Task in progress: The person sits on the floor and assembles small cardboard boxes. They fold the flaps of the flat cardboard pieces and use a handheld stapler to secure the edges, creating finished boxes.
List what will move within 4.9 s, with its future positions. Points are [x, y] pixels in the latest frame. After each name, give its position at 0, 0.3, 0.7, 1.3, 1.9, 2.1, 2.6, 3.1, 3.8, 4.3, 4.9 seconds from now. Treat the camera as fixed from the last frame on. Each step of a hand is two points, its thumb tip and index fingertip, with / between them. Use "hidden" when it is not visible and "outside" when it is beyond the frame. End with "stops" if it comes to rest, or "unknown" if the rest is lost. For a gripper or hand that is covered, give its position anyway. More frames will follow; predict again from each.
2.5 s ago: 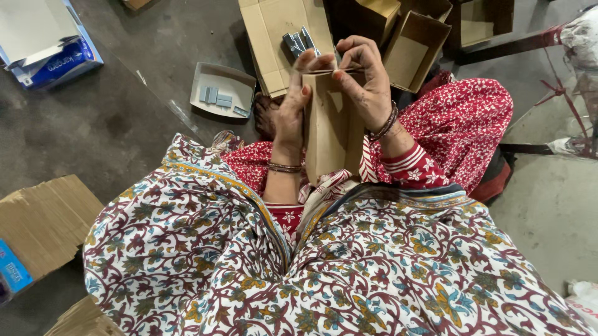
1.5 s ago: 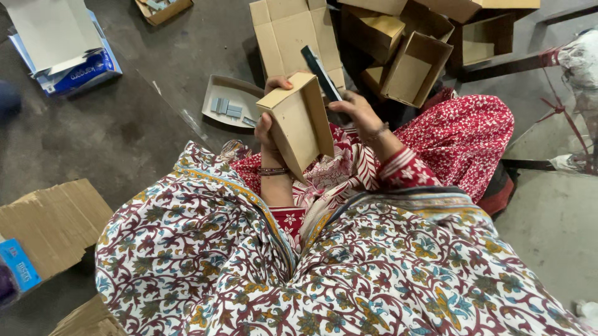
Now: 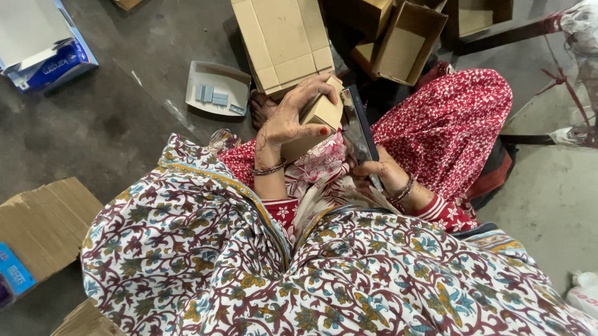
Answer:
small brown cardboard box: [313, 119] [316, 119] [320, 120] [281, 78] [349, 68] [356, 99] [385, 70] [369, 90] [327, 64] [291, 94] [299, 106]
metal plier stapler: [360, 135] [361, 151] [354, 151] [319, 51] [310, 36] [310, 36] [310, 36] [310, 36] [312, 16] [360, 72] [356, 129]
left hand: [330, 134]/[331, 101] [328, 133]/[333, 103] [331, 137]/[336, 104] [293, 112]/[246, 41] [310, 71]/[292, 32] [351, 89]/[352, 39] [368, 60]/[386, 34] [360, 59]/[357, 32] [281, 46]/[316, 38] [247, 86]/[272, 58] [293, 126]/[305, 92]
right hand: [358, 171]/[350, 160] [374, 192]/[347, 166] [354, 194]/[353, 187] [326, 89]/[337, 38] [389, 49]/[386, 34] [389, 75]/[385, 59] [428, 31]/[398, 21] [372, 62]/[376, 44] [321, 49]/[325, 17] [374, 108]/[354, 94] [368, 161]/[337, 142]

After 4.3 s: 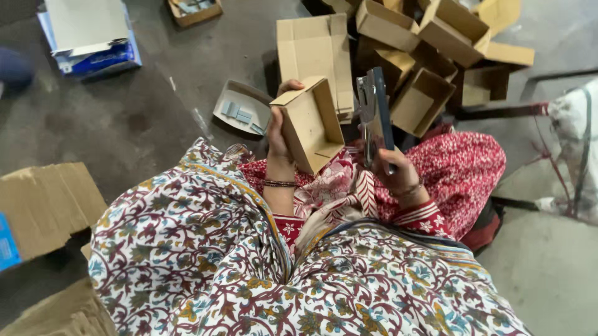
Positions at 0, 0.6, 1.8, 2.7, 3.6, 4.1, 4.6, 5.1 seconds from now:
small brown cardboard box: [308, 124] [331, 133] [329, 144] [427, 68] stops
metal plier stapler: [375, 117] [365, 165] [355, 186] [363, 173] [333, 72] [336, 90] [333, 102] [338, 96]
creased cardboard box blank: [314, 54] [314, 54] [314, 54] [314, 54] [306, 65] [316, 80] [320, 87] [306, 88]
white tray of staples: [243, 108] [243, 108] [243, 108] [243, 108] [243, 108] [253, 94] stops
left hand: [273, 109]/[298, 90] [308, 152]/[322, 125] [329, 163]/[332, 134] [336, 115]/[321, 85] [306, 89]/[264, 58] [310, 104]/[274, 67] [310, 117]/[273, 80] [286, 103]/[283, 90]
right hand: [380, 151]/[362, 136] [370, 197]/[341, 176] [347, 225]/[335, 203] [349, 190]/[342, 177] [313, 98]/[317, 85] [322, 119]/[324, 94] [320, 133]/[324, 102] [318, 125]/[326, 90]

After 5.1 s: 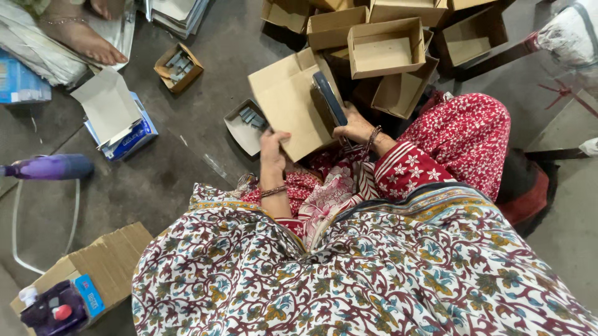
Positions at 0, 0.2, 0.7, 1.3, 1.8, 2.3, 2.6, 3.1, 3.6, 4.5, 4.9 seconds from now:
metal plier stapler: [330, 100] [339, 93] [326, 98] [308, 104] [308, 104] [308, 104] [325, 110] [368, 154] [366, 162] [364, 184] [359, 180]
creased cardboard box blank: [294, 105] [257, 91] [324, 111] [333, 160] [326, 162] [320, 158] [293, 151] [292, 148] [307, 152] [306, 159] [302, 155]
left hand: [287, 121]/[282, 110] [259, 130]/[254, 117] [310, 136]/[311, 124] [306, 131]/[328, 124] [298, 135]/[299, 118] [296, 131]/[320, 110] [256, 136]/[278, 110] [302, 164]/[310, 131] [330, 177]/[329, 139] [337, 177]/[334, 141] [334, 177]/[332, 133]
right hand: [323, 131]/[323, 96] [337, 122]/[348, 93] [390, 79]/[367, 74] [365, 131]/[351, 114] [327, 128]/[336, 115] [342, 104]/[336, 98] [339, 135]/[346, 98] [398, 180]/[362, 175] [383, 198]/[359, 183] [374, 225]/[371, 220] [369, 217]/[371, 216]

